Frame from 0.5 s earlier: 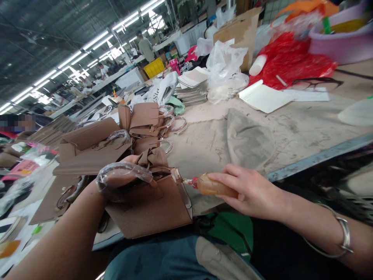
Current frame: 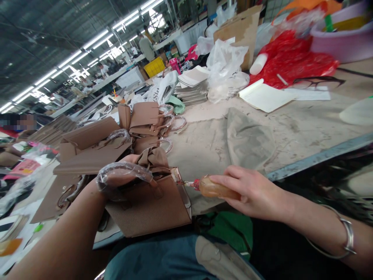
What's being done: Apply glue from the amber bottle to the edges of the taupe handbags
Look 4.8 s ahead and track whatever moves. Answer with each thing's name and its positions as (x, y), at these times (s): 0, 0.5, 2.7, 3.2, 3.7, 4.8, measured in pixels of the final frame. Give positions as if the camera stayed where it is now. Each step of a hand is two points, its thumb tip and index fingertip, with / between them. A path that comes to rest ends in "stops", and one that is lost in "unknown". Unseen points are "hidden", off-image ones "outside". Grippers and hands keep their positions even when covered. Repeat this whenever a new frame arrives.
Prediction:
taupe handbag with plastic-wrapped handles: (149, 201) (150, 201) hidden hidden (150, 193) (155, 206)
amber glue bottle: (215, 187) (217, 193) (207, 174) (207, 177) (206, 184) (206, 184)
right hand: (227, 191)/(208, 178) (227, 197)/(210, 187) (220, 179)/(202, 168) (219, 181)/(201, 170) (214, 187)/(201, 178) (210, 189)/(203, 180)

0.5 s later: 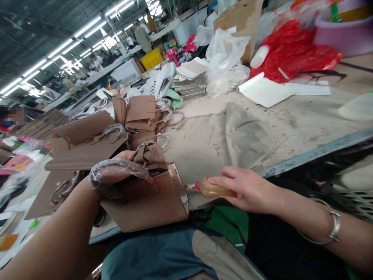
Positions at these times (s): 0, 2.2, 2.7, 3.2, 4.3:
taupe handbag with plastic-wrapped handles: (146, 198) hidden hidden (146, 189) (152, 202)
amber glue bottle: (215, 189) (205, 170) (205, 172) (204, 179) (204, 180)
right hand: (225, 193)/(208, 182) (218, 175)/(199, 164) (217, 176)/(198, 166) (212, 183)/(198, 173) (208, 185)/(201, 176)

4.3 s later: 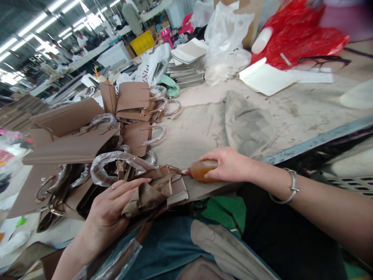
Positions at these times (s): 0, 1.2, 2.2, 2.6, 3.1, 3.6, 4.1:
taupe handbag with plastic-wrapped handles: (149, 194) (152, 195) (151, 197) (151, 200) (153, 208) (151, 223) (152, 233)
amber glue bottle: (203, 170) (211, 174) (211, 176) (211, 178) (216, 184) (221, 200) (223, 200)
left hand: (134, 197)/(150, 193) (132, 200)/(150, 196) (132, 202)/(150, 196) (131, 209)/(150, 200) (133, 219)/(153, 209) (139, 249)/(155, 227) outside/(158, 239)
right hand: (208, 175)/(200, 167) (210, 176)/(206, 168) (217, 182)/(207, 169) (217, 186)/(206, 174) (221, 188)/(210, 178) (228, 204)/(214, 191) (224, 204)/(215, 192)

